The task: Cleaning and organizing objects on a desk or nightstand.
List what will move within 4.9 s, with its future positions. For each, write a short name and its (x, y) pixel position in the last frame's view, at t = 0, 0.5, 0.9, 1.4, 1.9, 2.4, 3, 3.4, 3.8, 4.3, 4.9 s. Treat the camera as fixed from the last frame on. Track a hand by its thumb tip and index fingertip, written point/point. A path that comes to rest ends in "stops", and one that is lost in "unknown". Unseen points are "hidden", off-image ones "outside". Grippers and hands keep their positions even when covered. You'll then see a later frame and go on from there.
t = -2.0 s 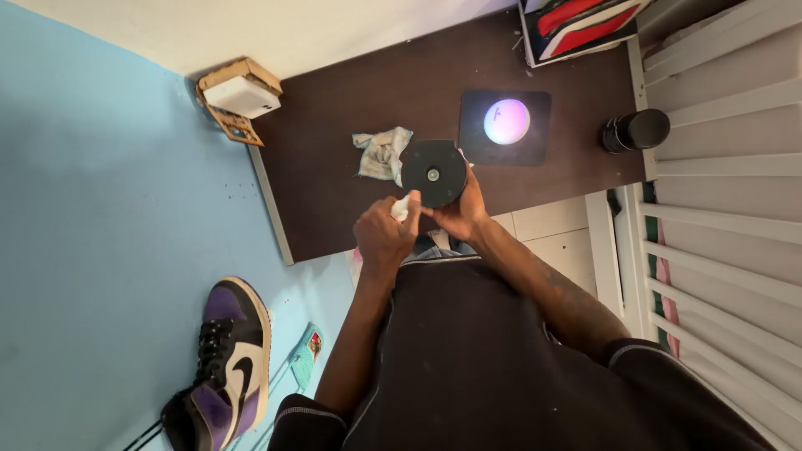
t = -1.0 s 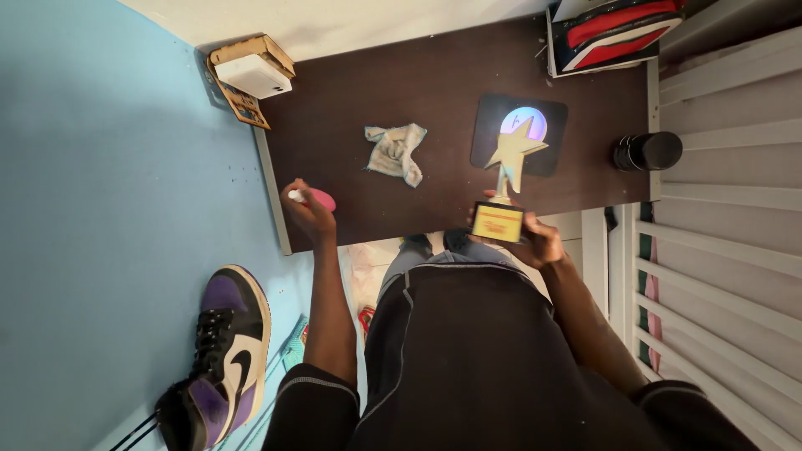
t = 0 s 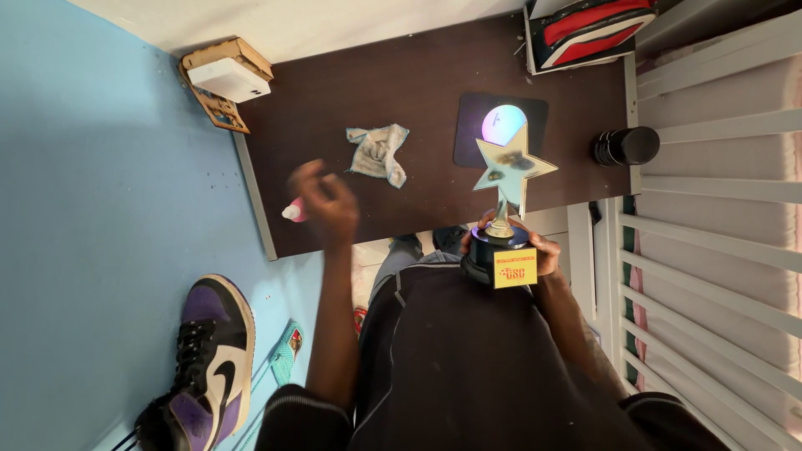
gold star trophy with black base: (505, 213) (520, 213) (499, 214) (462, 268) (447, 270) (428, 265) (437, 292) (426, 287) (445, 289) (468, 280) (455, 289)
white cloth with blue trim: (378, 153) (400, 151) (421, 167) (468, 236) (456, 242) (350, 171) (429, 252) (408, 234) (380, 200) (469, 242) (472, 241)
left hand: (328, 177)/(317, 165) (392, 155)/(390, 153) (391, 186)/(416, 178) (487, 207)/(474, 186) (463, 233)/(463, 216) (285, 151)/(310, 145) (419, 226)/(429, 217) (387, 171)/(399, 223) (337, 154)/(367, 171) (474, 251)/(471, 221) (464, 262)/(480, 245)
right hand: (537, 236)/(483, 223) (549, 240)/(495, 227) (534, 234)/(479, 231) (479, 272)/(448, 262) (456, 284)/(444, 263) (441, 306)/(436, 275) (440, 328)/(438, 284) (436, 329)/(430, 282) (451, 336)/(430, 301) (453, 305)/(445, 275) (450, 281)/(444, 265)

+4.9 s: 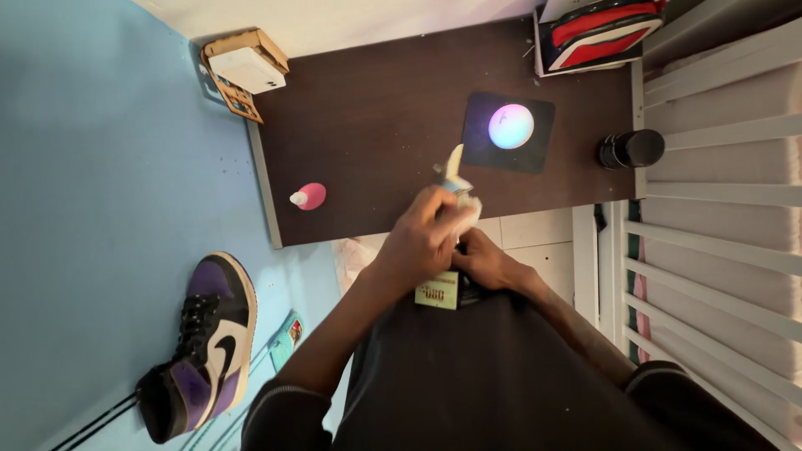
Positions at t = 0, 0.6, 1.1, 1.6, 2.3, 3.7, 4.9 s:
gold star trophy with black base: (451, 269) (455, 227) (468, 242) (440, 220) (438, 218) (472, 180) (496, 165)
white cloth with blue trim: (464, 205) (418, 189) (464, 223) (466, 268) (458, 246) (411, 165) (401, 208)
left hand: (457, 228)/(471, 209) (403, 205)/(400, 176) (449, 236)/(465, 221) (461, 295)/(472, 286) (450, 264)/(445, 256) (411, 186)/(419, 172) (401, 182)/(397, 181)
right hand: (446, 260)/(441, 246) (438, 249)/(427, 249) (486, 231)/(446, 219) (473, 222)/(435, 213) (445, 265)/(448, 222) (450, 223)/(467, 165) (454, 205)/(487, 151)

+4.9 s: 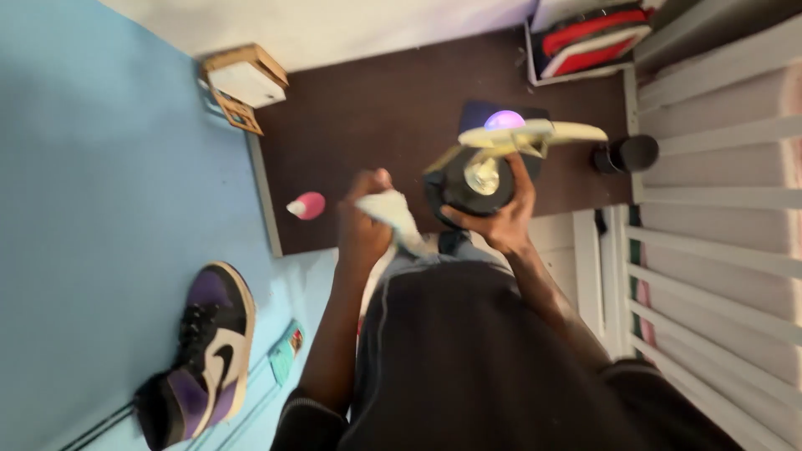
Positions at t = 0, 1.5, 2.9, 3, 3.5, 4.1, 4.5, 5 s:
gold star trophy with black base: (486, 169) (512, 146) (492, 173) (490, 173) (487, 177) (502, 194) (482, 167) (485, 155)
white cloth with blue trim: (392, 215) (437, 182) (424, 237) (423, 238) (438, 239) (441, 241) (425, 228) (478, 268)
left hand: (392, 189)/(388, 188) (462, 227)/(437, 182) (445, 259)/(429, 233) (443, 260)/(427, 234) (435, 260)/(440, 249) (455, 280)/(442, 255) (491, 279)/(483, 272) (480, 305)/(518, 293)
right hand: (446, 211)/(477, 155) (468, 196)/(489, 143) (512, 241)/(463, 184) (508, 239)/(463, 184) (490, 238)/(466, 180) (497, 253)/(478, 174) (444, 214)/(461, 172) (492, 165)/(480, 140)

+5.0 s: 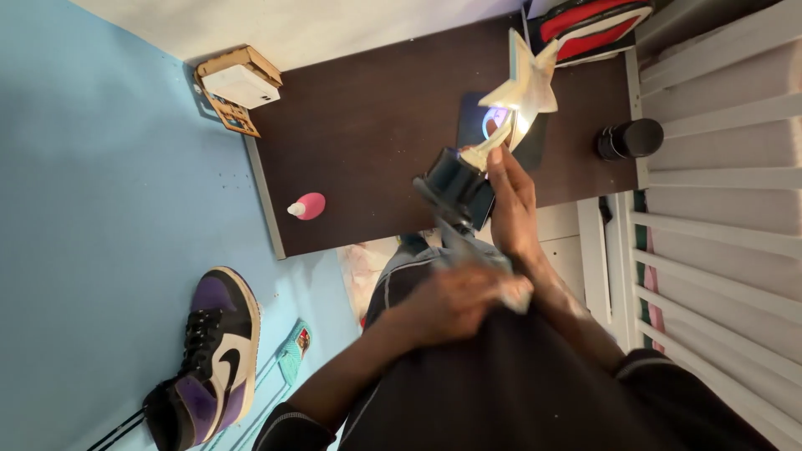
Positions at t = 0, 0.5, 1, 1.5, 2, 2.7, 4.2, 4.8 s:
gold star trophy with black base: (486, 147) (526, 203) (540, 193) (503, 210) (483, 203) (444, 176) (468, 176) (493, 150)
white cloth with blue trim: (482, 261) (397, 183) (447, 240) (438, 242) (422, 240) (499, 317) (412, 177) (469, 303)
left hand: (486, 297)/(523, 284) (396, 206)/(393, 189) (482, 268)/(445, 227) (447, 274)/(443, 258) (429, 268)/(426, 263) (483, 317)/(479, 300) (404, 200)/(409, 175) (448, 286)/(449, 255)
right hand: (494, 156)/(481, 132) (540, 262)/(487, 181) (583, 253)/(515, 175) (548, 255)/(465, 199) (499, 258)/(474, 195) (431, 222)/(425, 188) (479, 241)/(463, 167) (462, 210)/(484, 132)

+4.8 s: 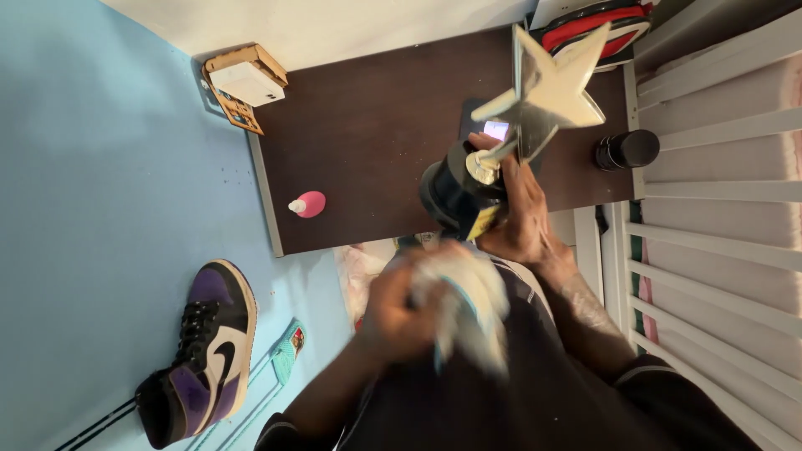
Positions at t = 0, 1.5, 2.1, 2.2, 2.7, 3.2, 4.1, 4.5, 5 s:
gold star trophy with black base: (495, 154) (472, 195) (470, 179) (474, 173) (406, 204) (460, 206) (514, 133) (523, 144) (478, 156)
white cloth with blue trim: (466, 301) (448, 205) (405, 286) (364, 214) (429, 167) (369, 175) (537, 306) (360, 309) (364, 300)
left hand: (447, 284)/(449, 253) (482, 284)/(462, 192) (402, 277)/(397, 250) (387, 240)/(353, 203) (372, 213)/(406, 189) (378, 196)/(366, 167) (510, 299)/(539, 280) (334, 311)/(343, 298) (357, 313)/(354, 321)
right hand: (464, 212)/(487, 136) (473, 269)/(476, 187) (454, 248)/(479, 174) (459, 241)/(475, 161) (455, 291)/(481, 163) (459, 249)/(474, 166) (486, 175)/(546, 128) (495, 193)/(519, 139) (492, 220)/(441, 162)

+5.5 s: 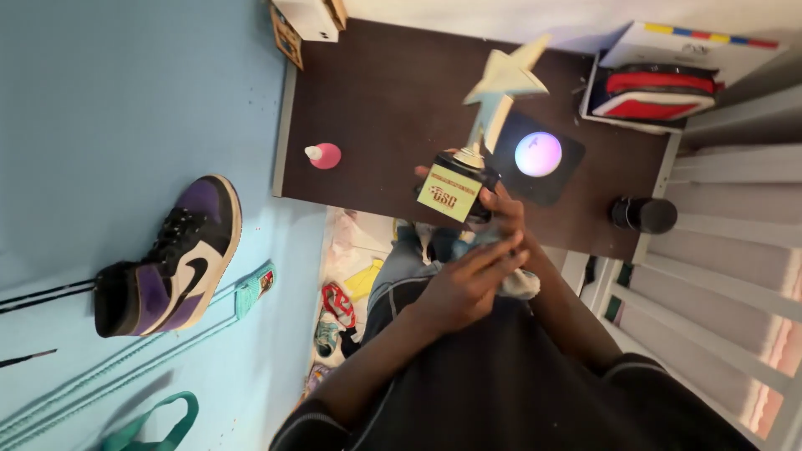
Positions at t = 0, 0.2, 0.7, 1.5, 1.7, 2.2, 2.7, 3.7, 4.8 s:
gold star trophy with black base: (476, 140) (477, 145) (447, 157) (433, 160) (414, 164) (460, 171) (499, 172) (542, 177) (498, 149)
white cloth with blue trim: (511, 281) (502, 269) (375, 151) (353, 163) (337, 233) (445, 251) (497, 267) (446, 143) (471, 154)
left hand: (494, 274)/(519, 256) (451, 263)/(455, 267) (358, 109)/(353, 97) (362, 193)/(374, 178) (324, 228)/(347, 198) (417, 251)/(427, 249) (469, 292)/(494, 266) (443, 147)/(458, 106) (479, 164)/(476, 120)
right hand: (486, 195)/(448, 154) (482, 198)/(445, 157) (438, 191)/(411, 170) (413, 187)/(408, 151) (440, 171)/(414, 141) (495, 179)/(468, 136) (541, 166)/(508, 136) (466, 224)/(519, 135) (483, 155)/(547, 119)

